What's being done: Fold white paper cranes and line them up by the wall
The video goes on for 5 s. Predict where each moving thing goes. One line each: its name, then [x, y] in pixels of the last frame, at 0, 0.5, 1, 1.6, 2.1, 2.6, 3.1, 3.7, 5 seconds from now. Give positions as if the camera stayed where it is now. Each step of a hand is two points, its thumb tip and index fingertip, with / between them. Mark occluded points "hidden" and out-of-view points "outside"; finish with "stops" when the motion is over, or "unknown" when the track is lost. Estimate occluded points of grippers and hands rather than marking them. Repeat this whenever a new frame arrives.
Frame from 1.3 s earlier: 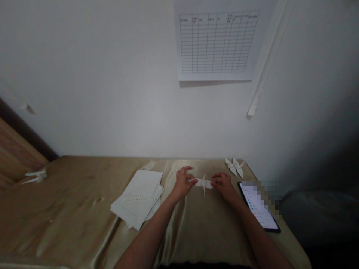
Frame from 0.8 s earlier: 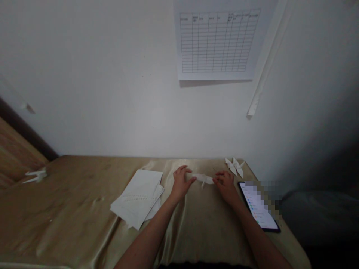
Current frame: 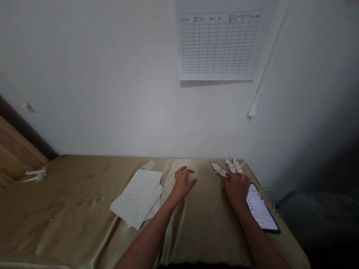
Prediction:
white paper crane: [220, 171] [227, 167] stops
square white paper sheet: [144, 185] [144, 185] [144, 185] [144, 185] [142, 185] [142, 185] [142, 185] [143, 184] [199, 185]
left hand: [195, 180]/[193, 173] [195, 181]/[194, 174] [197, 187]/[196, 177] [189, 181]/[189, 178] [159, 178]/[156, 176] [158, 176]/[154, 177] [159, 179]/[154, 178] [157, 173]/[157, 175] [201, 189]/[200, 178]
right hand: [228, 178]/[226, 175] [231, 174]/[229, 174] [220, 177]/[220, 171] [209, 186]/[208, 176] [209, 186]/[208, 176] [209, 186]/[208, 176] [209, 186]/[208, 177] [209, 186]/[208, 176] [206, 186]/[203, 176]

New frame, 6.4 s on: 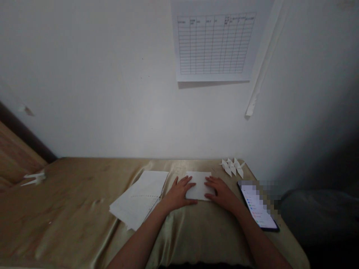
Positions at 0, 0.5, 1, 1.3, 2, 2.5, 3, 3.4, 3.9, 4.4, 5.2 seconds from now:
left hand: [196, 204]/[196, 185] [194, 189]/[191, 190] [190, 187]/[194, 180] [191, 187]/[193, 185] [190, 187]/[193, 183] [191, 187]/[193, 183] [191, 187]/[194, 183] [191, 188]/[194, 182] [197, 187]/[196, 180] [200, 188]/[198, 180] [196, 190]/[197, 180]
right hand: [207, 195]/[204, 184] [211, 188]/[209, 186] [212, 182]/[213, 175] [210, 184]/[211, 183] [210, 185]/[210, 182] [210, 184]/[210, 181] [210, 184]/[210, 182] [210, 184]/[210, 182] [210, 184]/[211, 182] [209, 185]/[211, 182] [210, 187]/[215, 177]

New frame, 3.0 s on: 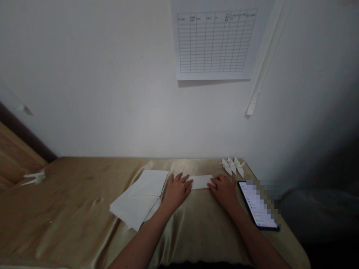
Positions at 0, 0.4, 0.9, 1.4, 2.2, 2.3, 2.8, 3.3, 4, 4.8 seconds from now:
left hand: [191, 186]/[194, 182] [192, 187]/[194, 182] [198, 187]/[196, 179] [200, 187]/[198, 179] [196, 189]/[197, 179] [195, 189]/[196, 179] [188, 189]/[192, 180] [185, 189]/[192, 180] [197, 190]/[191, 180] [190, 191]/[190, 180]
right hand: [210, 183]/[211, 181] [210, 184]/[211, 181] [210, 184]/[211, 181] [210, 184]/[211, 181] [210, 186]/[216, 176] [211, 186]/[216, 176] [212, 186]/[210, 177] [218, 186]/[211, 178] [203, 189]/[208, 178] [212, 189]/[210, 178]

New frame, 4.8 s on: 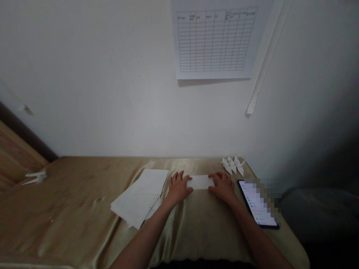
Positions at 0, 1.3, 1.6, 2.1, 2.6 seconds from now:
left hand: [190, 190]/[190, 179] [199, 190]/[190, 178] [197, 190]/[190, 178] [186, 191]/[189, 180] [184, 190]/[188, 180]
right hand: [212, 188]/[210, 177] [202, 188]/[209, 179] [205, 188]/[210, 179] [214, 188]/[212, 178] [218, 188]/[213, 178]

